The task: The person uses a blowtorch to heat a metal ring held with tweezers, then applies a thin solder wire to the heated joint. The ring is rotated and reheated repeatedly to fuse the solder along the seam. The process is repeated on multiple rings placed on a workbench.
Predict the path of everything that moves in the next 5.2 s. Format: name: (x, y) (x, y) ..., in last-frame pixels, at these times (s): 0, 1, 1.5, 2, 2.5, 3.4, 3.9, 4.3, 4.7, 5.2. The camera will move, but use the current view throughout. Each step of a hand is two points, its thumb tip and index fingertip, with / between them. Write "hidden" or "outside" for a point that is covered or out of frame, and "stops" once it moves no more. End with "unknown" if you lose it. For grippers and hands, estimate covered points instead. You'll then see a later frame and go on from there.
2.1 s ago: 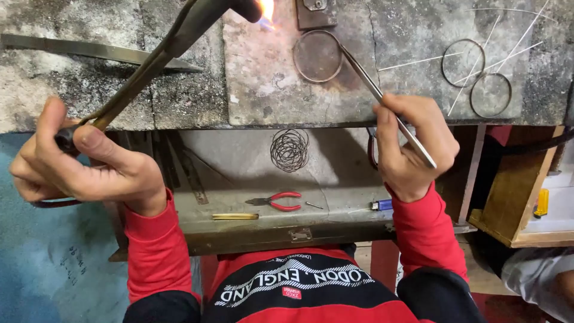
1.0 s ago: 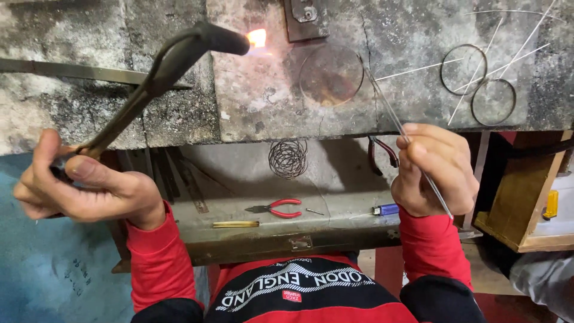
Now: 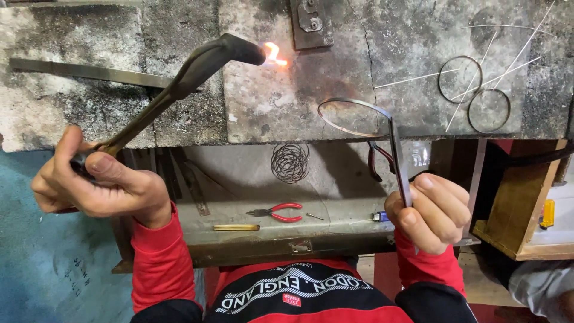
gas blowtorch: (163, 100) (156, 100) (156, 98) (158, 99) (180, 101) (222, 103) (192, 112) (192, 120) (199, 126) (213, 104)
long steel tweezers: (403, 179) (383, 160) (392, 155) (387, 127) (396, 140) (384, 157) stops
thin metal ring: (355, 118) (320, 97) (320, 97) (322, 84) (319, 79) stops
left hand: (89, 163)/(81, 131) (84, 164)/(76, 131) (82, 167)/(74, 133) (83, 168)/(73, 135) (106, 164)/(96, 131) (144, 162)/(123, 125) (109, 180)/(88, 144) (105, 182)/(88, 147) (112, 183)/(95, 144) (148, 167)/(116, 128)
right hand: (408, 204)/(409, 215) (380, 164)/(379, 154) (394, 155)/(395, 150) (387, 133)/(391, 124) (400, 154)/(403, 142) (388, 167)/(389, 160) stops

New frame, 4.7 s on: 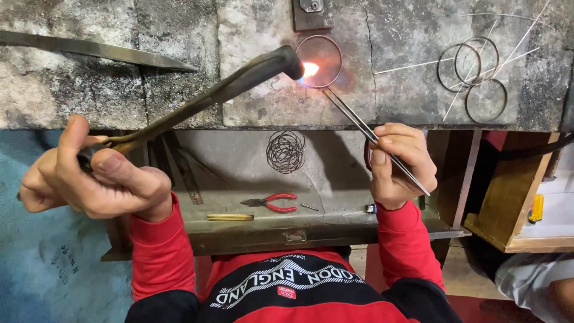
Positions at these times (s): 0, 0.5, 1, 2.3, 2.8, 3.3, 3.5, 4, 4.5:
gas blowtorch: (193, 106) (208, 83) (226, 80) (71, 84) (97, 91) (96, 83) (91, 82) (106, 84) (189, 85)
long steel tweezers: (377, 141) (377, 143) (377, 142) (361, 167) (337, 162) (529, 144) (534, 136) (456, 152) (403, 129)
thin metal ring: (318, 61) (318, 61) (318, 61) (274, 155) (283, 151) hidden hidden hidden hidden
left hand: (99, 160)/(82, 121) (138, 145)/(105, 105) (149, 139)/(115, 97) (27, 159)/(6, 125) (45, 163)/(30, 124) (61, 154)/(27, 144) (61, 155)/(16, 156) (75, 163)/(53, 129) (113, 156)/(91, 118)
right hand: (381, 150)/(384, 145) (383, 152)/(384, 146) (382, 152)/(383, 146) (363, 175)/(360, 171) (335, 165)/(334, 161) (536, 138)/(540, 133) (540, 135)/(545, 129) (463, 139)/(464, 135) (403, 130)/(413, 119)

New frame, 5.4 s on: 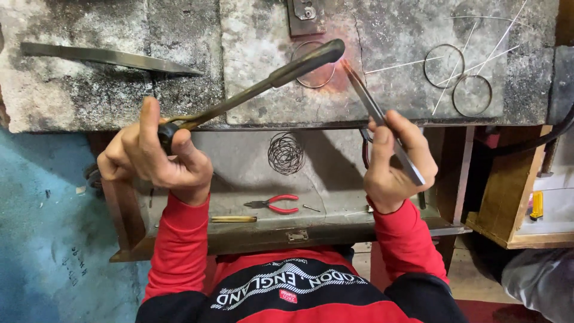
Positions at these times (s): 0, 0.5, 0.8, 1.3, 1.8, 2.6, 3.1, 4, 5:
gas blowtorch: (242, 97) (223, 86) (197, 85) (247, 92) (235, 88) (210, 89) (194, 89) (189, 94) (191, 96)
long steel tweezers: (381, 121) (382, 130) (376, 130) (368, 132) (367, 131) (367, 131) (368, 131) (375, 132) (376, 132)
left hand: (181, 141)/(151, 102) (151, 140)/(118, 107) (122, 142)/(95, 105) (179, 137)/(146, 99) (167, 139)/(128, 105) (142, 145)/(104, 111) (121, 146)/(90, 115) (114, 146)/(86, 115) (114, 152)/(89, 115)
right hand: (385, 129)/(394, 116) (379, 130)/(384, 129) (374, 131)/(377, 130) (365, 133)/(371, 132) (367, 134)/(372, 132) (366, 133)/(371, 131) (367, 133)/(372, 131) (373, 134)/(378, 131) (376, 135)/(380, 131)

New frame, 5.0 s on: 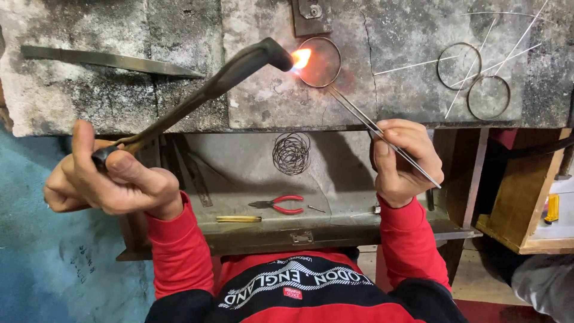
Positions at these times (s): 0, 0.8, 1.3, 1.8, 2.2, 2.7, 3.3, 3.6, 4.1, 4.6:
gas blowtorch: (191, 103) (204, 111) (212, 112) (192, 107) (189, 109) (199, 96) (213, 88) (225, 81) (232, 85) (236, 96)
left hand: (111, 163)/(87, 125) (123, 160)/(100, 122) (130, 160)/(106, 124) (111, 163)/(86, 129) (112, 167)/(75, 132) (130, 159)/(95, 126) (147, 146)/(112, 114) (158, 138)/(123, 107) (163, 140)/(131, 106) (162, 147)/(131, 109)

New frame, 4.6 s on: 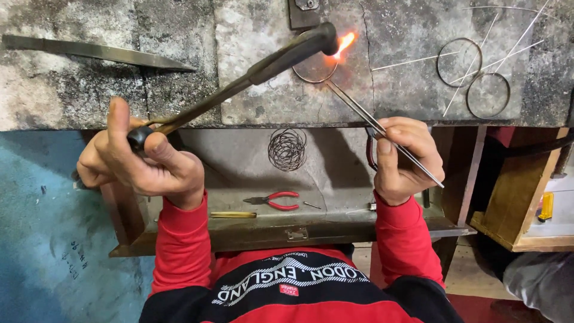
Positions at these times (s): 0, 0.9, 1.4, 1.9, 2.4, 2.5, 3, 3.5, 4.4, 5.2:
gas blowtorch: (229, 92) (217, 107) (207, 111) (189, 105) (201, 104) (212, 112) (198, 99) (240, 108) (241, 107) (241, 90)
long steel tweezers: (385, 134) (383, 133) (387, 133) (392, 97) (388, 116) (387, 126) (380, 137) (376, 134) stops
left hand: (150, 145)/(118, 103) (130, 157)/(102, 114) (119, 159)/(93, 117) (102, 159)/(70, 120) (118, 161)/(86, 120) (127, 160)/(98, 120) (118, 160)/(76, 127) (170, 146)/(142, 112) (171, 143)/(146, 111) (164, 136)/(138, 102)
right hand: (386, 139)/(391, 135) (384, 137)/(389, 135) (386, 137)/(392, 133) (390, 95)/(397, 89) (389, 122)/(393, 115) (390, 137)/(407, 121) (379, 142)/(385, 135) (376, 141)/(381, 135) stops

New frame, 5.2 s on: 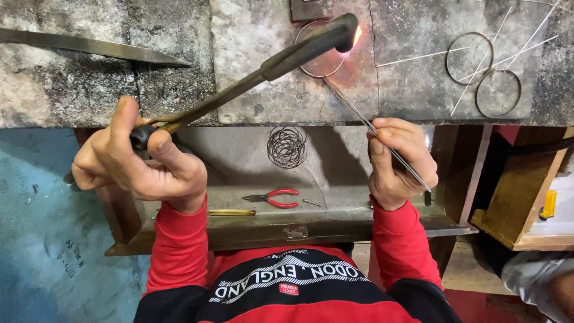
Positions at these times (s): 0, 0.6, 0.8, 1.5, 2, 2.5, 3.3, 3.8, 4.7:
gas blowtorch: (238, 89) (232, 97) (229, 101) (216, 109) (193, 107) (173, 100) (188, 100) (238, 88) (195, 107)
left hand: (155, 139)/(127, 102) (148, 150)/(121, 111) (141, 154)/(117, 114) (124, 161)/(100, 121) (100, 162)/(77, 121) (85, 164)/(52, 122) (99, 154)/(74, 115) (158, 145)/(129, 108) (106, 160)/(82, 117)

